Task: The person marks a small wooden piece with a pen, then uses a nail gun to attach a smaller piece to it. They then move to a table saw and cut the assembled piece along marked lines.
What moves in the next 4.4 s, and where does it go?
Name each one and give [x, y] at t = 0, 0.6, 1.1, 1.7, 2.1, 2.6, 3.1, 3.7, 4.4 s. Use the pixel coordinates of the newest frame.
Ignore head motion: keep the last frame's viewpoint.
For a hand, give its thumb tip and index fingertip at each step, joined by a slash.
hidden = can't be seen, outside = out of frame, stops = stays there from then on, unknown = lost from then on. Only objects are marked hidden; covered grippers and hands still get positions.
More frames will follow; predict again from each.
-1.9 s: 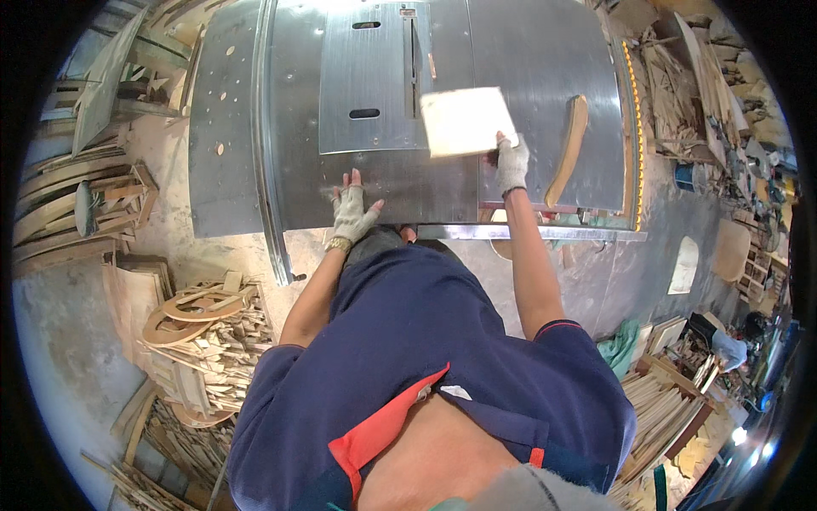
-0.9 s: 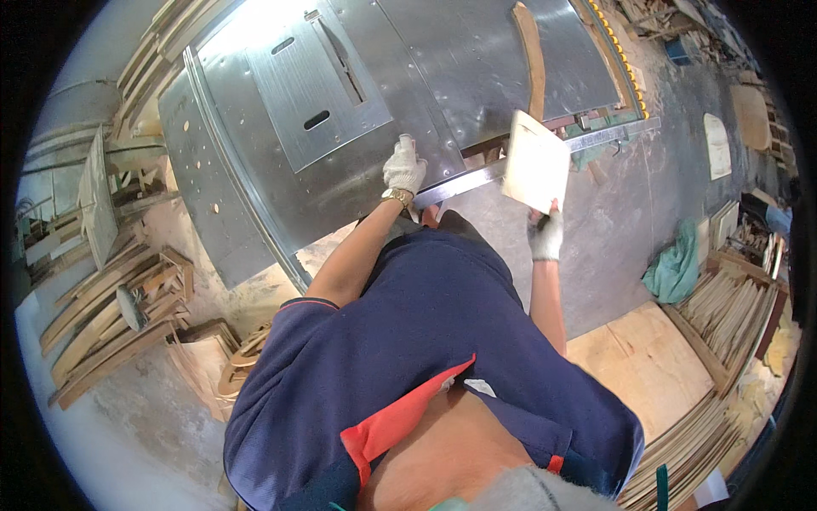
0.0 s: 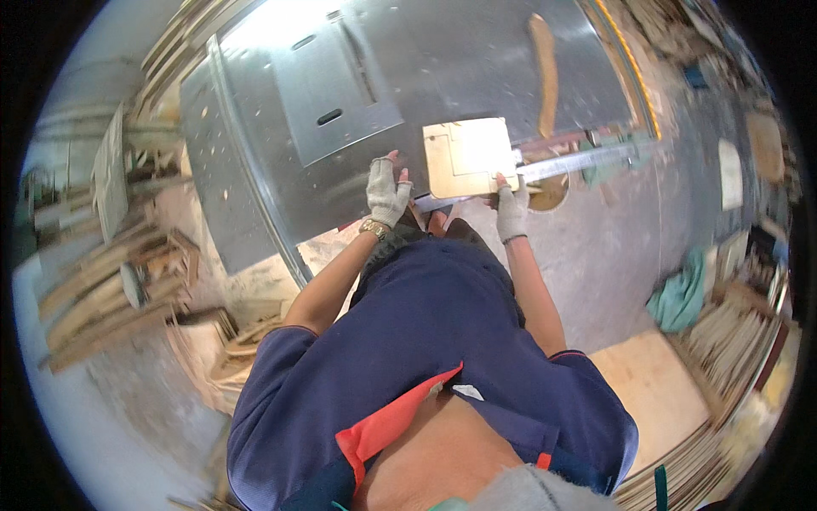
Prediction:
square plywood piece with marked lines: [468, 157] [403, 116] [395, 92] [392, 85] [392, 83] stops
left hand: [406, 174]/[395, 151] [390, 163]/[371, 136] [383, 136]/[365, 112] [380, 127]/[363, 103] unknown
right hand: [500, 173]/[500, 172] [431, 152]/[433, 112] [423, 123]/[423, 86] [420, 113]/[420, 77] [419, 112]/[420, 76] stops

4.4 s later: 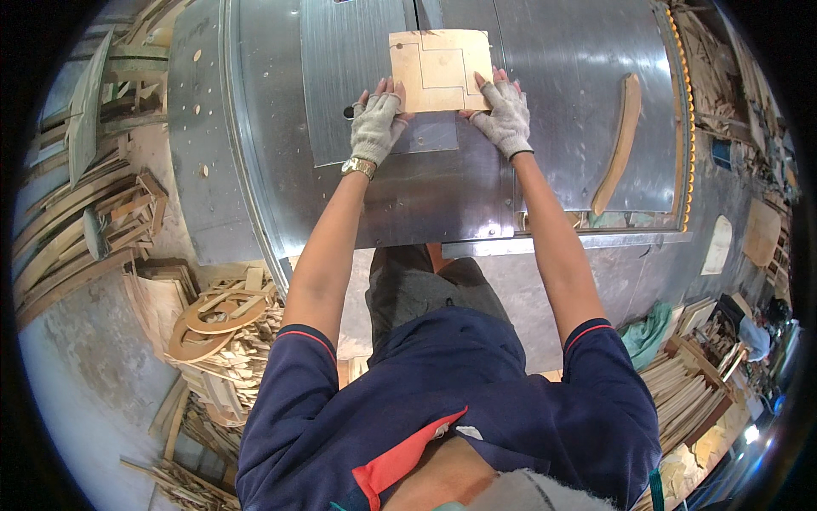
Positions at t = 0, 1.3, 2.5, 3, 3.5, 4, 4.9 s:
square plywood piece with marked lines: [442, 70] [440, 61] [438, 44] [442, 84] [428, 145] [405, 143] [397, 92]
left hand: [406, 117]/[399, 83] [404, 108]/[398, 73] [404, 87]/[397, 56] [408, 130]/[399, 98] [380, 170]/[356, 141] [413, 200]/[379, 153] [407, 142]/[371, 99]

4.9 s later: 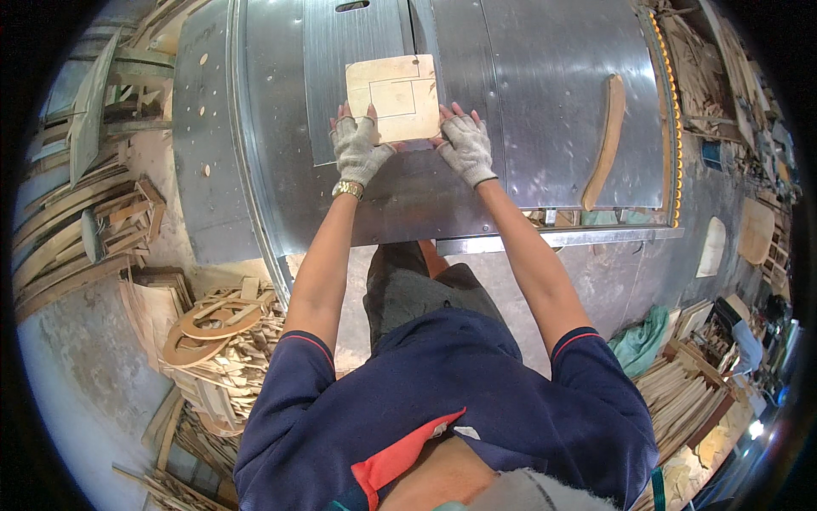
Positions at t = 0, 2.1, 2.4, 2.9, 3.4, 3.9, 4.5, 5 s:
square plywood piece with marked lines: [393, 98] [391, 92] [390, 86] [390, 84] [390, 82] [391, 80] [390, 77] [390, 74]

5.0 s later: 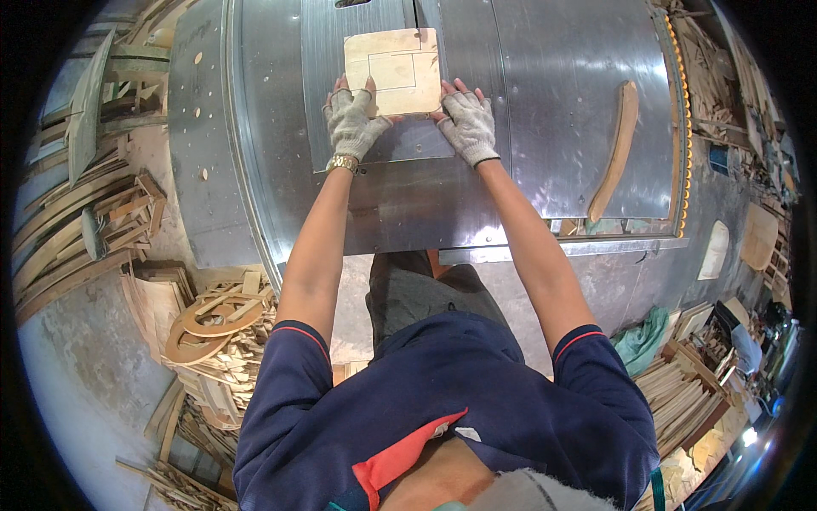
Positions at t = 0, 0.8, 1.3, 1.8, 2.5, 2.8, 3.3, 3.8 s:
square plywood piece with marked lines: [393, 72] [392, 64] [393, 62] [418, 162] [479, 31] [511, 131] [532, 206] [477, 128]
small wooden offcut block: hidden hidden [428, 31] [428, 31] [429, 39] [428, 108] stops
left hand: [399, 122]/[368, 80] [400, 112]/[368, 71] [400, 109]/[367, 69] [425, 211]/[394, 169] [345, 240]/[322, 221] [377, 212]/[362, 195] [419, 182]/[408, 182] [383, 207]/[371, 198]
right hand: [435, 114]/[440, 92] [434, 106]/[440, 84] [434, 102]/[440, 80] [455, 184]/[463, 171] [517, 23]/[523, 7] [549, 130]/[562, 104] [541, 257]/[538, 238] [492, 172]/[491, 150]

